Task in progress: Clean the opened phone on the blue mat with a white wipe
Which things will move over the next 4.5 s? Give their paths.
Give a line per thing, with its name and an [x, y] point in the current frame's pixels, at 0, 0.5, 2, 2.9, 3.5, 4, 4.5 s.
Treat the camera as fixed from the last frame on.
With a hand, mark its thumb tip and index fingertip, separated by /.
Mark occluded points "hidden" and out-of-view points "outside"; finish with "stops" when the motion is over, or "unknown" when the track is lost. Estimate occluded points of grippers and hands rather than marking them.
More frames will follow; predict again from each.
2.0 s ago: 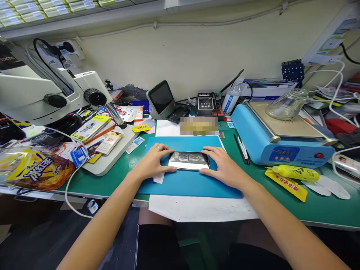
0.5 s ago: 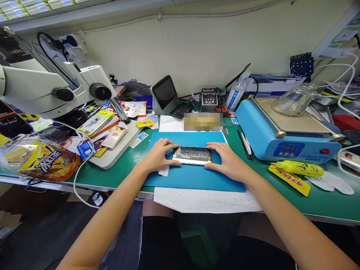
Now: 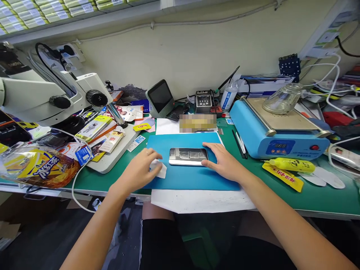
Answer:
white wipe: [159, 170] [183, 160] [192, 158] [210, 160] stops
left hand: [163, 162]/[164, 161] [184, 153]/[185, 155] [189, 163]/[192, 162] [214, 168]/[207, 160] [211, 171]/[207, 165] [206, 170]/[205, 167] [209, 171]/[207, 168]
right hand: [201, 160]/[200, 143] [201, 160]/[199, 143] [207, 155]/[200, 145] [211, 153]/[202, 142] stops

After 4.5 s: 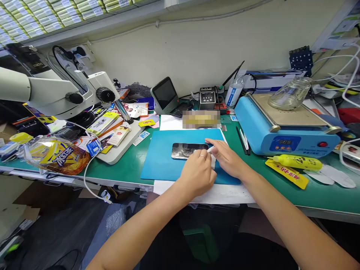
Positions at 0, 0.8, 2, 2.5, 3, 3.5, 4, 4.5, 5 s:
white wipe: [212, 157] [188, 149] [201, 158] [196, 153] [191, 154] [200, 150] [209, 150] [212, 148] [178, 148]
left hand: [210, 166]/[209, 163] [186, 158]/[188, 155] [201, 172]/[202, 164] [195, 166]/[195, 158] [191, 166]/[192, 160] [201, 161]/[199, 157] [208, 164]/[206, 156] [219, 166]/[213, 154] [187, 165]/[180, 147]

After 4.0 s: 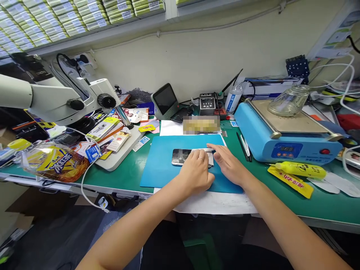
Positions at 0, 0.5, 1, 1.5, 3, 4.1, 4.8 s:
white wipe: [209, 156] [212, 154] [177, 154] [180, 151] [178, 157] [172, 152] [185, 151]
left hand: [208, 171]/[206, 162] [219, 173]/[213, 160] [187, 172]/[180, 154] [213, 169]/[199, 148] [205, 179]/[196, 156] [200, 172]/[189, 151] [222, 173]/[201, 149]

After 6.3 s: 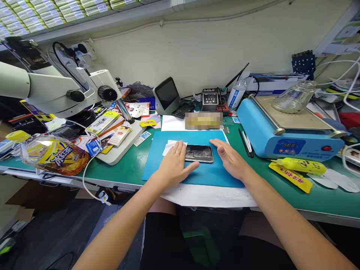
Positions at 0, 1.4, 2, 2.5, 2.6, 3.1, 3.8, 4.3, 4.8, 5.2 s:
white wipe: [171, 148] [178, 147] [182, 146] [174, 148] [181, 146] [163, 147] stops
clear glass screen protector: [196, 153] [196, 153] [196, 153] [196, 153] [196, 153] [196, 153] [176, 148] stops
left hand: [200, 164]/[185, 145] [212, 167]/[198, 146] [214, 164]/[199, 144] [202, 164]/[192, 147] [211, 162]/[198, 144] [182, 165]/[174, 147] [179, 166]/[174, 150] [179, 166]/[174, 149] stops
right hand: [219, 147]/[209, 141] [201, 139]/[203, 130] [210, 146]/[207, 142] [219, 142]/[208, 139] [222, 142]/[208, 139] [207, 143]/[200, 138] [168, 152]/[175, 147] [167, 157]/[174, 146] [168, 160]/[174, 146] [169, 156]/[169, 139]

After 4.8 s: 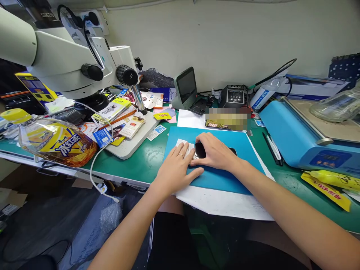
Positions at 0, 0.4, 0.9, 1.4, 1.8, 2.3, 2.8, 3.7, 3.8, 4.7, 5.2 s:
white wipe: [184, 148] [185, 148] [187, 152] [193, 147] [203, 154] [213, 159] [238, 163] [234, 155] [234, 162] [218, 152] [207, 148]
clear glass screen protector: [201, 149] [204, 149] [222, 138] [223, 141] [225, 141] stops
left hand: [203, 169]/[195, 149] [202, 169]/[196, 146] [191, 160]/[196, 154] [196, 147]/[198, 142] [206, 164]/[203, 154] [216, 168]/[211, 159] [259, 192]/[243, 164] [262, 186]/[238, 155] [260, 194]/[238, 160] [250, 182]/[223, 150] [234, 169]/[212, 146]
right hand: [189, 161]/[196, 146] [193, 157]/[192, 137] [234, 139]/[236, 123] [242, 146]/[239, 134] [247, 144]/[240, 133] [249, 144]/[241, 134] [252, 143]/[242, 134] [256, 142]/[241, 133] [256, 141]/[242, 133] [246, 142]/[240, 136] [243, 143]/[239, 136]

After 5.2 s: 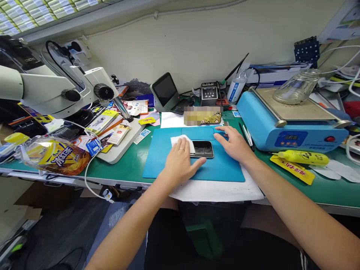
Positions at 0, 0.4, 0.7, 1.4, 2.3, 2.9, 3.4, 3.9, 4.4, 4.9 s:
white wipe: [183, 143] [180, 149] [189, 150] [185, 144] [207, 147] [204, 153] [200, 146] [184, 145] [195, 148] [205, 148]
left hand: [205, 158]/[189, 140] [202, 168]/[186, 146] [218, 178]/[195, 150] [205, 161]/[190, 142] [237, 175]/[215, 145] [233, 182]/[211, 150] [228, 170]/[207, 145] [202, 162]/[188, 143] [214, 170]/[201, 146] [231, 176]/[213, 147]
right hand: [214, 134]/[212, 128] [214, 134]/[212, 128] [214, 134]/[213, 128] [214, 134]/[213, 129] [210, 139]/[207, 136] [209, 140]/[206, 141] [207, 141]/[205, 141] [209, 140]/[205, 141] [209, 139]/[205, 140] [211, 137]/[205, 137]

